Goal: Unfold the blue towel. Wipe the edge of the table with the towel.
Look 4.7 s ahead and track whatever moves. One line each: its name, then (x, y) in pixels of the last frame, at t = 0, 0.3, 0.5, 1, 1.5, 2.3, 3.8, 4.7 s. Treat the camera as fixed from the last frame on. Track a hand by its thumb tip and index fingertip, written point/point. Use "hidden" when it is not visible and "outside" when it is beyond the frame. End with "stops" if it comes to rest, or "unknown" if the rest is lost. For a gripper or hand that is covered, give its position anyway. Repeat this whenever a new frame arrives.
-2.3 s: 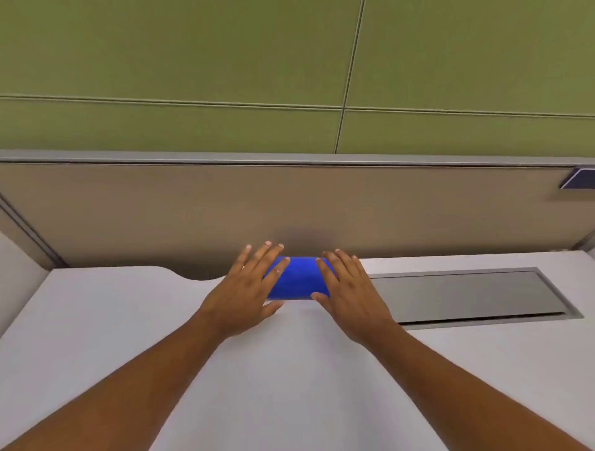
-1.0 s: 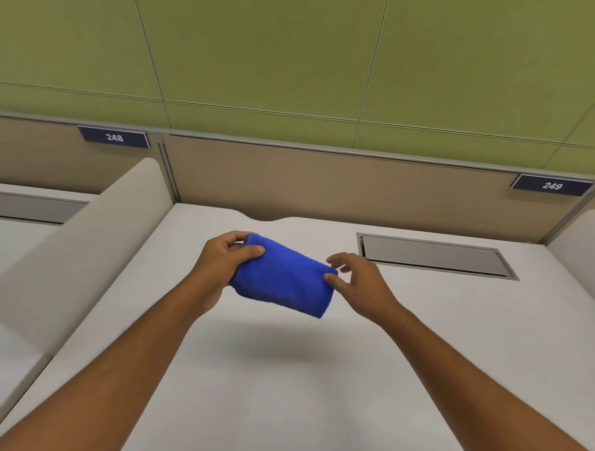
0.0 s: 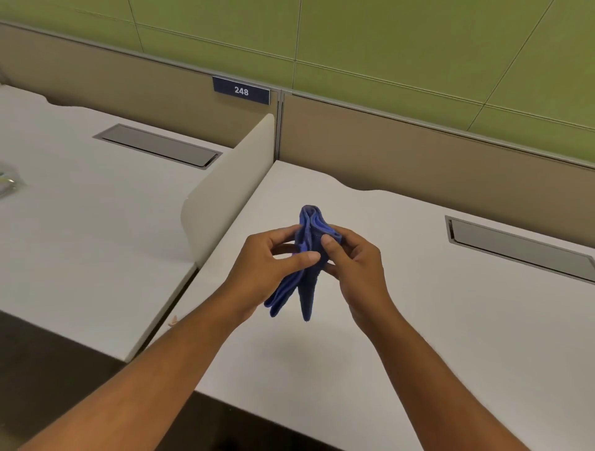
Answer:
blue towel: (305, 260) (266, 260) (255, 260) (254, 251) (255, 273) (244, 258) (226, 317) (235, 342)
left hand: (315, 251)/(310, 226) (252, 233)/(265, 226) (225, 224)/(236, 223) (222, 206)/(222, 194) (272, 245)/(272, 224) (216, 216)/(221, 207) (240, 403)/(202, 397) (255, 401)/(208, 397)
right hand: (326, 236)/(316, 226) (286, 235)/(285, 222) (294, 230)/(290, 223) (303, 227)/(303, 211) (274, 232)/(277, 229) (306, 264)/(304, 258) (207, 338)/(196, 314) (238, 367)/(211, 361)

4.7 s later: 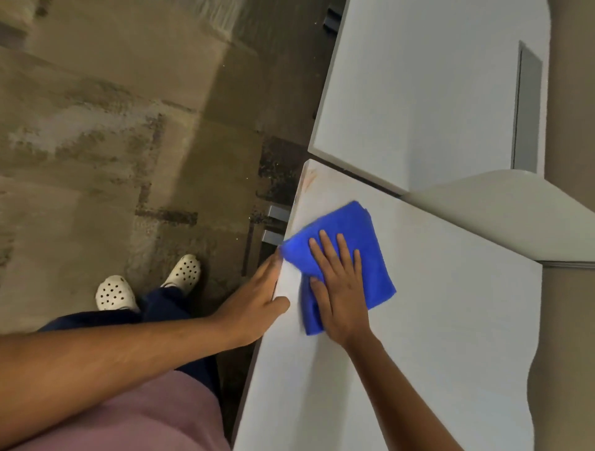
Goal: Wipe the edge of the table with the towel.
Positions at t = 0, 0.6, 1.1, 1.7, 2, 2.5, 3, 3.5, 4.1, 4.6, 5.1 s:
blue towel: (340, 262) (336, 248) (328, 200) (381, 216) (332, 192) (365, 214) (351, 203) (366, 285) (354, 214) (386, 230) (322, 184)
left hand: (287, 298)/(285, 243) (315, 321)/(273, 259) (315, 321)/(272, 259) (316, 320)/(273, 258) (314, 322)/(273, 257) (316, 320)/(271, 259) (315, 320)/(272, 264) (312, 324)/(274, 265) (316, 331)/(273, 263) (316, 329)/(272, 263) (311, 324)/(268, 263)
right hand: (314, 270)/(318, 238) (307, 244)/(318, 212) (297, 197)/(298, 167) (358, 201)/(371, 181) (296, 171)/(304, 151) (340, 200)/(358, 180) (324, 198)/(338, 172) (345, 270)/(368, 248) (330, 212)/(340, 183) (369, 220)/(387, 202) (294, 186)/(292, 176)

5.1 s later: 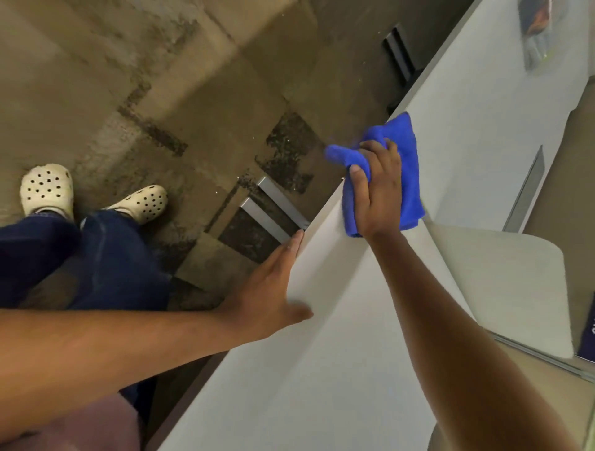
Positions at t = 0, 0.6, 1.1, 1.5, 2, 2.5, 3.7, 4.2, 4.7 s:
blue towel: (386, 174) (382, 164) (397, 198) (385, 182) (372, 172) (406, 202) (380, 160) (405, 206) (377, 182)
left hand: (317, 308)/(298, 227) (318, 301)/(297, 258) (319, 300)/(298, 257) (317, 302)/(302, 256) (321, 302)/(303, 258) (322, 302)/(302, 259) (318, 301)/(301, 259) (321, 301)/(299, 263) (318, 299)/(300, 254)
right hand: (360, 162)/(355, 153) (352, 149)/(357, 168) (395, 166)/(387, 176) (372, 148)/(368, 143) (335, 175)/(335, 180) (400, 174)/(391, 198) (343, 158)/(347, 172) (398, 174)/(390, 191) (356, 163)/(386, 139)

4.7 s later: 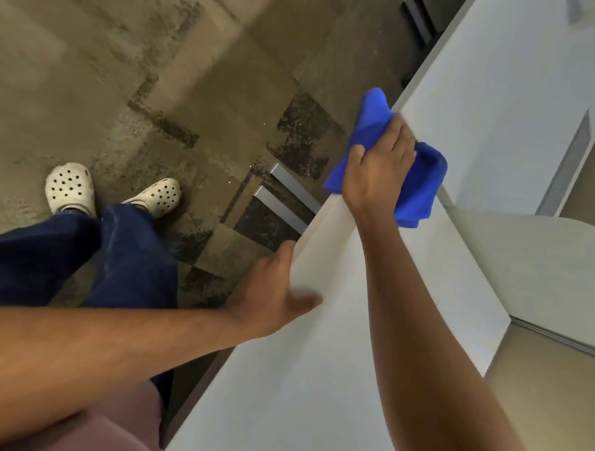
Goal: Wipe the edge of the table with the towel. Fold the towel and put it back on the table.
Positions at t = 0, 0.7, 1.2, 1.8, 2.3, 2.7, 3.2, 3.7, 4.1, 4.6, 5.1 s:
blue towel: (389, 166) (387, 147) (376, 159) (368, 245) (355, 237) (361, 257) (354, 241) (450, 286) (467, 303) (449, 299) (416, 295)
left hand: (325, 294)/(307, 246) (325, 297)/(304, 258) (325, 298)/(302, 258) (305, 245)/(304, 219) (361, 199)/(362, 172) (409, 235)/(428, 229) (402, 242)/(402, 236) (485, 272)/(484, 281) (450, 253)/(453, 274) (454, 262)/(456, 272) (451, 276)/(458, 285)
right hand: (364, 145)/(399, 116) (336, 152)/(343, 170) (339, 164)/(336, 154) (322, 238)/(353, 211) (388, 260)/(400, 242) (381, 302)/(397, 306) (378, 306)/(383, 298) (463, 358)/(472, 347) (425, 353)/(433, 344) (414, 339)/(421, 337) (418, 355)/(422, 345)

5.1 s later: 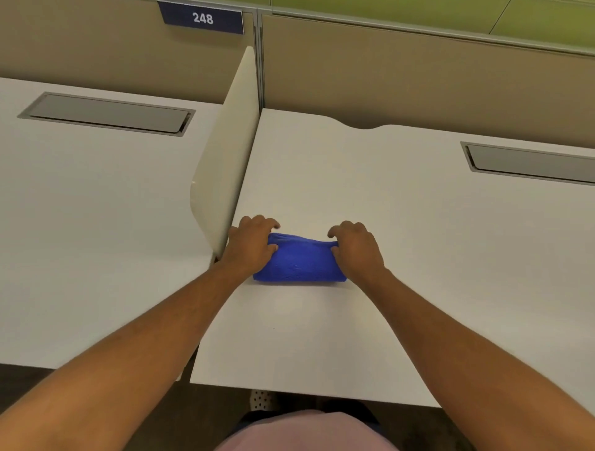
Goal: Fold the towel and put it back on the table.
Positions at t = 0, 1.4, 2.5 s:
blue towel: (302, 260) (422, 190) (436, 135)
left hand: (274, 243)/(276, 227) (397, 186)/(397, 179) (411, 132)/(413, 122)
right hand: (344, 243)/(333, 234) (454, 188)/(461, 178) (460, 138)/(463, 135)

